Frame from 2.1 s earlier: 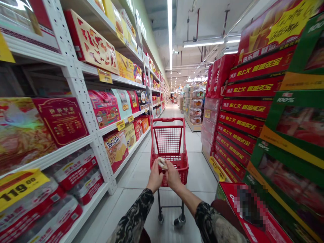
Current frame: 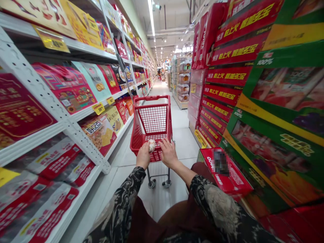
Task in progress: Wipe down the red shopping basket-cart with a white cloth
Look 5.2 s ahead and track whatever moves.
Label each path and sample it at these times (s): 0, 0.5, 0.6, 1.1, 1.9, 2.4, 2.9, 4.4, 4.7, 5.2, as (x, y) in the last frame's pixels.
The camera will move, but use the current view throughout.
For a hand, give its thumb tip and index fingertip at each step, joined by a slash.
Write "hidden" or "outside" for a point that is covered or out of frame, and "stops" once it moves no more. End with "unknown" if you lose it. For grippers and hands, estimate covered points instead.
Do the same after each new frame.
white cloth: (151, 145) (151, 150) (152, 147) (158, 146) (162, 142) (160, 134) (154, 142) (165, 139) (162, 141) (156, 143)
left hand: (147, 151)/(150, 141) (151, 152)/(151, 145) (150, 148)/(149, 141) (153, 156)/(148, 146) (150, 159)/(148, 146) (150, 159)/(148, 146) (151, 159)/(148, 146) (150, 159)/(149, 146) (150, 160)/(149, 146) (146, 159)/(143, 146)
right hand: (162, 152)/(158, 142) (154, 150)/(151, 146) (157, 145)/(154, 142) (156, 155)/(154, 146) (163, 142)/(160, 138) (160, 136)/(158, 131) (154, 150)/(150, 147) (165, 148)/(160, 142) (163, 146)/(160, 139) (158, 149)/(154, 144)

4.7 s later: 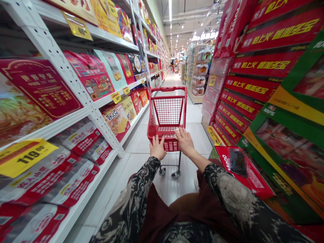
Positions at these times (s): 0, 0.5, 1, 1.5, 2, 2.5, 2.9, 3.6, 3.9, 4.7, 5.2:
white cloth: (177, 133) (171, 135) (165, 136) (168, 136) (171, 138) (178, 138) (180, 138) (162, 137) (164, 136) (168, 136) (178, 135)
left hand: (164, 150)/(163, 137) (160, 149)/(157, 136) (157, 150)/(156, 137) (157, 150)/(156, 137) (163, 147)/(160, 134) (178, 142)/(177, 133) (182, 139)/(179, 132) (162, 138)/(163, 133) (163, 140)/(165, 133) (166, 139)/(169, 134) (177, 139)/(179, 133)
right hand: (178, 138)/(175, 131) (172, 141)/(168, 136) (167, 143)/(162, 138) (170, 141)/(166, 136) (174, 141)/(170, 133) (180, 142)/(177, 133) (183, 141)/(180, 131) (183, 145)/(179, 136) stops

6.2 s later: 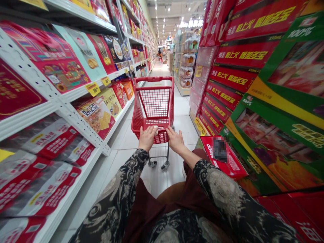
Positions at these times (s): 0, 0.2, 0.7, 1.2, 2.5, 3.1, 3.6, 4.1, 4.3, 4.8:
white cloth: (155, 130) (139, 130) (160, 129) (149, 130) (143, 141) (151, 139) (151, 140) (163, 130) (158, 130) (158, 139)
left hand: (154, 134)/(157, 128) (139, 134)/(142, 127) (158, 133)/(161, 127) (147, 133)/(150, 127) (141, 148)/(145, 141) (151, 144)/(149, 135) (154, 141)/(152, 138) (152, 142)/(152, 137) (147, 146)/(144, 134) (147, 153)/(146, 139)
right hand: (170, 138)/(166, 129) (170, 139)/(165, 129) (171, 139)/(166, 129) (170, 139)/(165, 129) (172, 139)/(168, 129) (149, 142)/(149, 135) (155, 143)/(154, 133) (165, 136)/(158, 130) (162, 137)/(156, 133) (160, 147)/(155, 144)

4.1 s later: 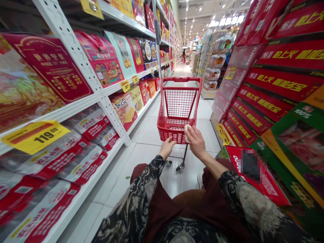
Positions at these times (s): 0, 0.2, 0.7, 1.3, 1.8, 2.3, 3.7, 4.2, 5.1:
white cloth: (187, 132) (182, 130) (179, 140) (171, 140) (168, 139) (171, 134) (182, 138) (186, 134) (177, 140)
left hand: (175, 142)/(175, 136) (170, 144)/(167, 133) (168, 151)/(169, 138) (163, 151)/(163, 137) (162, 148)/(162, 135) (168, 146)/(167, 133) (178, 150)/(179, 137) (180, 148)/(181, 135) (168, 150)/(169, 137)
right hand: (189, 138)/(183, 131) (185, 138)/(179, 133) (181, 148)/(176, 144) (174, 148)/(169, 145) (170, 146)/(164, 144) (175, 141)/(169, 137) (185, 147)/(181, 143) (189, 142)/(184, 137) (180, 147)/(175, 143)

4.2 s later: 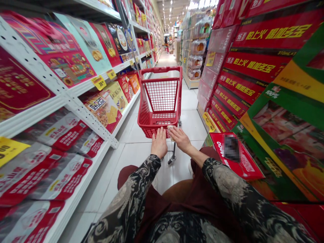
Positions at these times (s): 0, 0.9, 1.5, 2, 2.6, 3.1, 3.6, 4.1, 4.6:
white cloth: (170, 129) (162, 136) (167, 118) (175, 124) (173, 127) (181, 125) stops
left hand: (164, 144)/(165, 130) (153, 147)/(153, 134) (151, 135)/(150, 123) (155, 138)/(155, 126) (157, 139)/(157, 127) (170, 143)/(172, 129) (169, 141)/(171, 127) (170, 140)/(172, 127) (166, 138)/(167, 124)
right hand: (173, 137)/(168, 132) (165, 143)/(160, 140) (167, 128)/(162, 121) (176, 127)/(172, 120) (175, 131)/(170, 124) (183, 127)/(180, 120) (183, 128)/(179, 121) stops

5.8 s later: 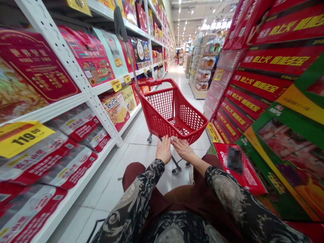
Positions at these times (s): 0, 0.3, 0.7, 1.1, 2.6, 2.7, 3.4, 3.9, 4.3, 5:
red shopping basket-cart: (174, 118) (174, 118) (174, 118) (174, 117) (165, 118) (163, 117) (160, 118) (160, 118) (162, 118) (164, 120)
white cloth: (173, 139) (172, 136) (175, 144) (174, 134) (183, 132) (185, 134) (191, 129) (186, 129) stops
left hand: (168, 151)/(170, 138) (166, 146)/(167, 134) (169, 148)/(171, 136) (168, 142)/(167, 129) (178, 135)/(180, 126) (174, 134)/(177, 125) (168, 134)/(169, 123) (170, 135)/(172, 124) (172, 135)/(174, 124) (168, 133)/(170, 122)
right hand: (177, 149)/(170, 145) (176, 146)/(170, 142) (177, 151)/(173, 148) (174, 144)/(169, 139) (185, 137)/(182, 128) (188, 137)/(184, 128) (192, 133)/(190, 125) (188, 133)/(185, 125) stops

